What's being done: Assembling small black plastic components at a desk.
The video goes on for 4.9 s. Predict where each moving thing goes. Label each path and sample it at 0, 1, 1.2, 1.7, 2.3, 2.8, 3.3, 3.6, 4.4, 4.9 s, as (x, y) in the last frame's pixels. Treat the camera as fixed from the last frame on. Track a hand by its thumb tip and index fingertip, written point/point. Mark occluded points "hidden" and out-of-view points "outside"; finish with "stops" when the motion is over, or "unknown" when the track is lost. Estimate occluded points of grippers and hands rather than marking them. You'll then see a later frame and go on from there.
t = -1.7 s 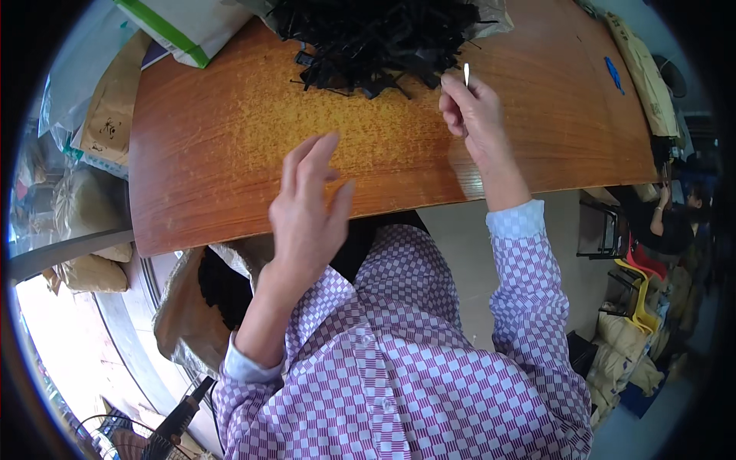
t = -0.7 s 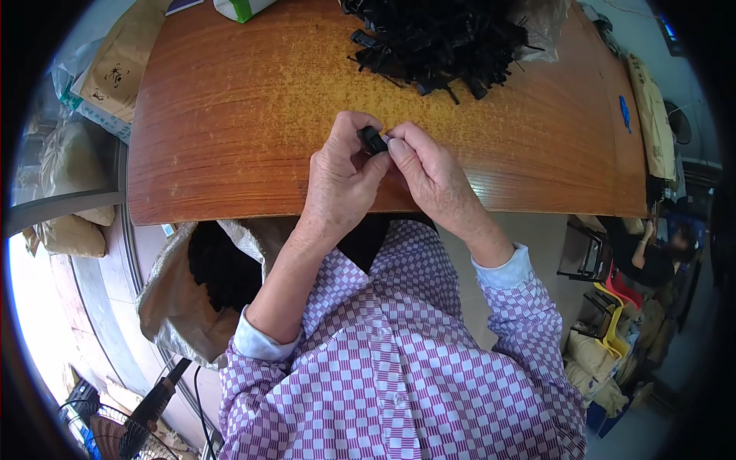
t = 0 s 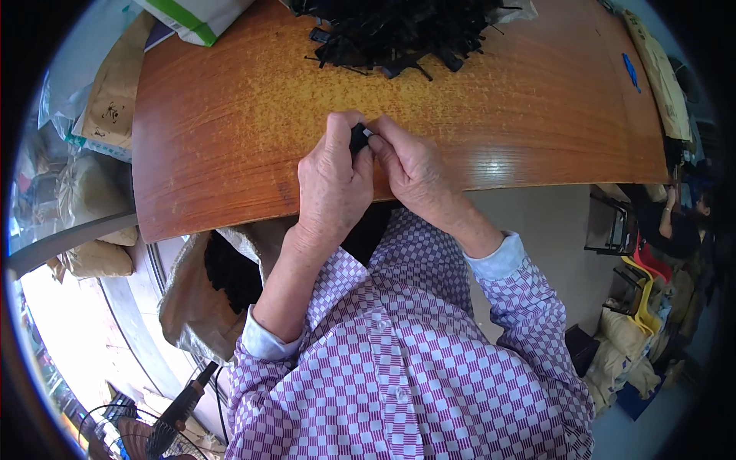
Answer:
slim metal pry tool: (369, 135) (434, 140) (436, 138) (357, 152) (320, 153) (403, 68) (389, 152) (378, 148) (348, 139) (402, 133)
black plastic clip with stem: (359, 138) (409, 174) (408, 168) (349, 147) (317, 154) hidden hidden hidden hidden hidden
black plastic clip with stem: hidden hidden hidden hidden hidden (387, 70) (334, 140) (323, 153) (313, 144) (366, 167)
left hand: (365, 149)/(358, 123) (401, 165)/(416, 134) (403, 171)/(417, 140) (353, 166)/(349, 129) (316, 166)/(317, 135) (196, 252)/(174, 227) (332, 145)/(332, 117) (342, 161)/(328, 139) (328, 154)/(317, 128) (357, 162)/(366, 128)
right hand: (371, 141)/(375, 140) (422, 160)/(404, 150) (414, 160)/(402, 151) (364, 151)/(348, 145) (322, 153)/(310, 153) (391, 74)/(397, 70) (368, 159)/(365, 156) (359, 155)/(358, 151) (349, 144)/(346, 142) (383, 152)/(371, 141)

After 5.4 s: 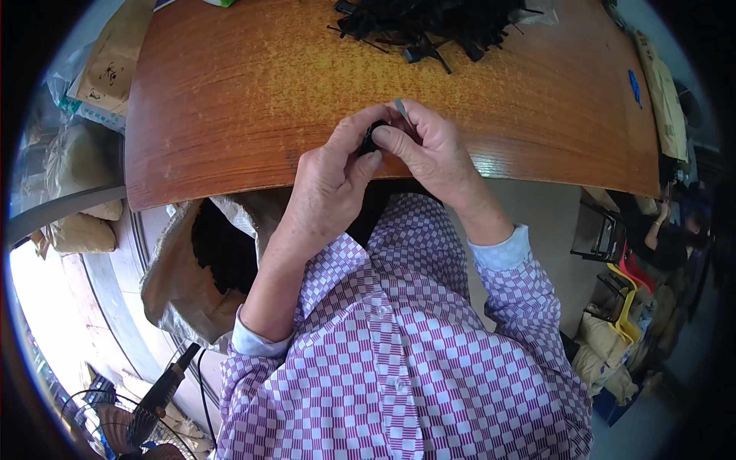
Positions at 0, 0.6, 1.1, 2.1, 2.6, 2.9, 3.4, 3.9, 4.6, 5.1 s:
slim metal pry tool: (405, 115) (341, 131) (442, 59) (411, 147) (364, 122) (360, 126) (397, 115) (426, 106) (357, 142) (424, 106)
black plastic clip with stem: (371, 138) (336, 133) hidden hidden hidden hidden hidden hidden hidden hidden
black plastic clip with stem: hidden hidden hidden (372, 110) (355, 121) (355, 125) (367, 114) (388, 134) (342, 142) (296, 165)
left hand: (376, 157)/(380, 111) (337, 149)/(338, 109) (197, 241)/(193, 214) (369, 118)/(364, 90) (359, 139)/(350, 102) (358, 141)/(355, 107) (363, 125)/(359, 89) (371, 131)/(377, 103) (356, 155)/(347, 128) (295, 171)/(287, 154)
right hand: (375, 132)/(369, 119) (347, 125)/(330, 129) (422, 68)/(436, 57) (393, 145)/(396, 142) (372, 119)/(360, 106) (365, 127)/(355, 107) (391, 123)/(384, 105) (407, 117)/(397, 117) (361, 146)/(353, 154) (337, 146)/(339, 138)

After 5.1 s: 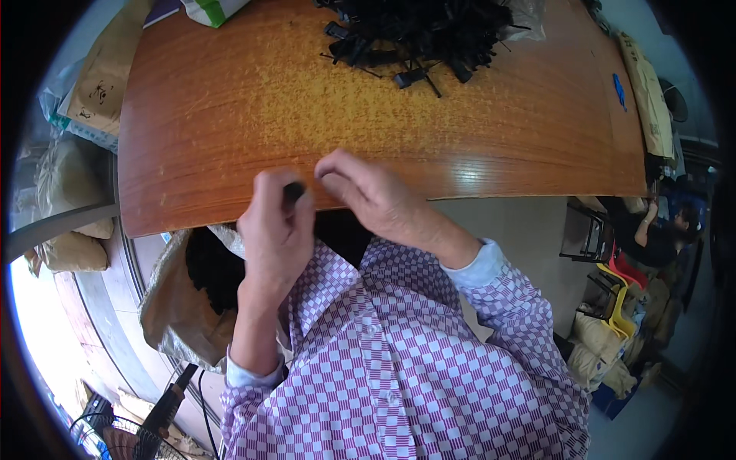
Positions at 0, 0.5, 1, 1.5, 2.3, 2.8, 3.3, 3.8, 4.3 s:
slim metal pry tool: (417, 130) (463, 105) (408, 157) (384, 149) (359, 157) (384, 161) (409, 148) (367, 171) (336, 181)
black plastic clip with stem: (409, 77) (430, 86) (374, 150) (346, 159) (354, 156) (351, 154) (377, 177) (350, 175) (325, 179)
left hand: (292, 198)/(284, 183) (192, 273)/(183, 258) (379, 185)/(371, 117) (348, 176)/(343, 138) (355, 167)/(354, 139) (351, 166)/(348, 132) (366, 177)/(368, 142) (365, 192)/(360, 158) (337, 190)/(328, 168)
right hand: (333, 174)/(334, 165) (447, 108)/(454, 118) (402, 169)/(402, 181) (385, 149)/(361, 165) (363, 158)/(352, 140) (385, 166)/(375, 143) (395, 162)/(385, 162) (368, 181)/(368, 190) (339, 185)/(339, 188)

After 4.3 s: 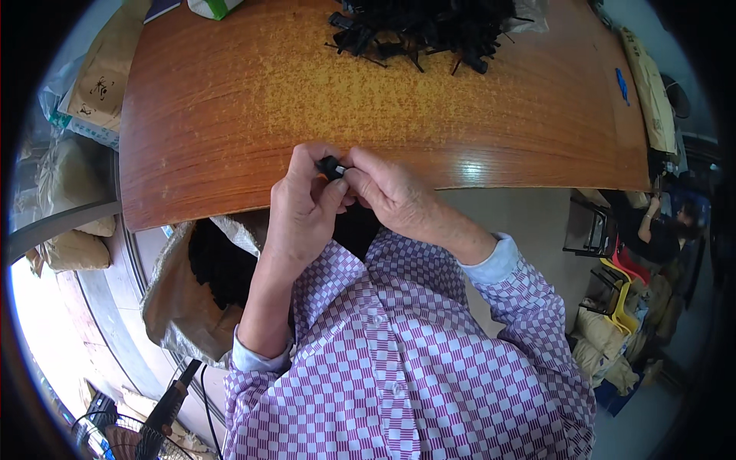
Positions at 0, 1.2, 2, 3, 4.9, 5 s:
slim metal pry tool: (342, 170) (400, 73) (351, 130) (425, 114) (409, 142) (400, 153)
black plastic clip with stem: hidden (381, 115) (339, 131) (395, 136) hidden hidden
black plastic clip with stem: hidden hidden (404, 75) (404, 75) (382, 118) (373, 124)
left hand: (342, 180)/(333, 158) (388, 134)/(374, 67) (352, 141)/(345, 121) (398, 147)/(406, 113) (387, 136)/(372, 99) (378, 135)/(367, 106)
right hand: (344, 174)/(344, 177) (372, 84)/(368, 90) (354, 135)/(357, 139) (401, 127)/(389, 125) (399, 147)/(400, 133) (394, 155)/(392, 140)

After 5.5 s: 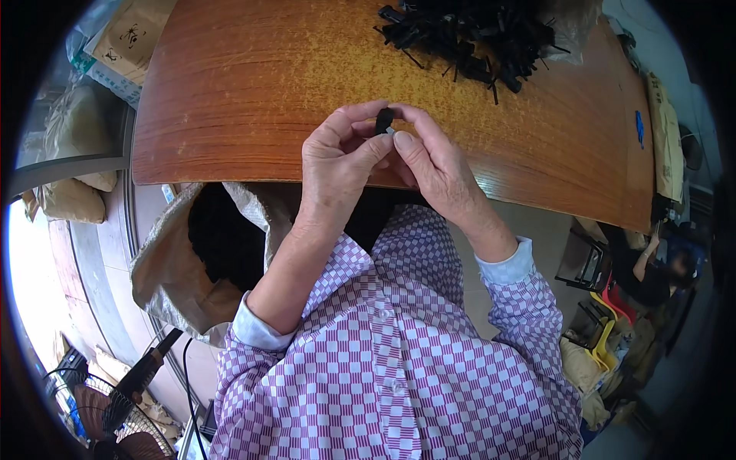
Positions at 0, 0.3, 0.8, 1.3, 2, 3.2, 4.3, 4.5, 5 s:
slim metal pry tool: (391, 132) (380, 128) (402, 121) (454, 114) (378, 134) (486, 88) (407, 133) (404, 132) (413, 121)
black plastic clip with stem: (383, 121) (375, 124) (380, 112) (405, 130) (365, 128) hidden hidden hidden hidden
black plastic clip with stem: hidden hidden hidden hidden hidden (470, 79) (389, 123) (389, 126) (404, 122)
left hand: (391, 138)/(384, 106) (379, 140)/(378, 110) (384, 124)/(386, 94) (410, 129)/(414, 101) (376, 144)/(371, 120) (381, 149)/(367, 106) (402, 138)/(398, 110) (400, 142)/(398, 117) (402, 133)/(406, 109)
right hand: (401, 132)/(385, 112) (383, 133)/(373, 117) (404, 127)/(399, 106) (440, 119)/(426, 118) (383, 138)/(379, 145) (473, 86)/(478, 86) (413, 135)/(407, 133) (411, 137)/(404, 136) (414, 129)/(412, 126)

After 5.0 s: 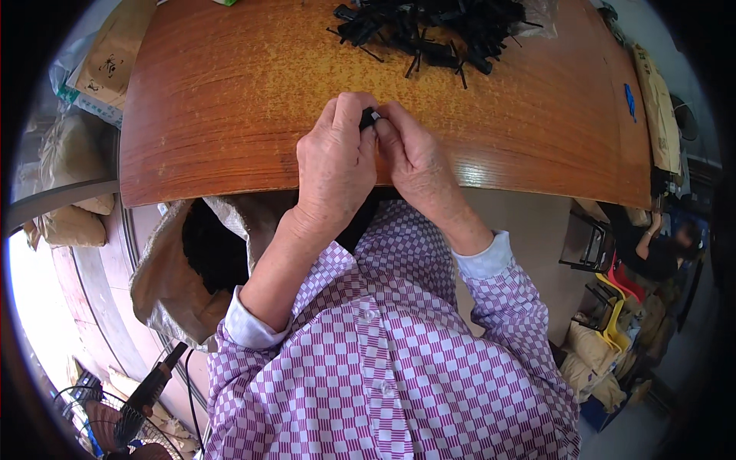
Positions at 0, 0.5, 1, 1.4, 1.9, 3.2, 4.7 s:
slim metal pry tool: (376, 116) (437, 106) (405, 110) (356, 118) (332, 134) (359, 104) (419, 121)
black plastic clip with stem: (367, 118) (375, 114) (374, 133) (349, 119) (324, 138) hidden hidden
left hand: (367, 130)/(367, 104) (369, 109)/(377, 82) (385, 147)/(390, 109) (354, 134)/(352, 100) (324, 149)/(327, 117) (350, 143)/(336, 112) (336, 122)/(343, 91)
right hand: (377, 124)/(376, 121) (411, 113)/(403, 106) (379, 129)/(371, 113) (360, 116)/(343, 113) (334, 140)/(330, 124) (356, 110)/(341, 124) (390, 136)/(383, 128)

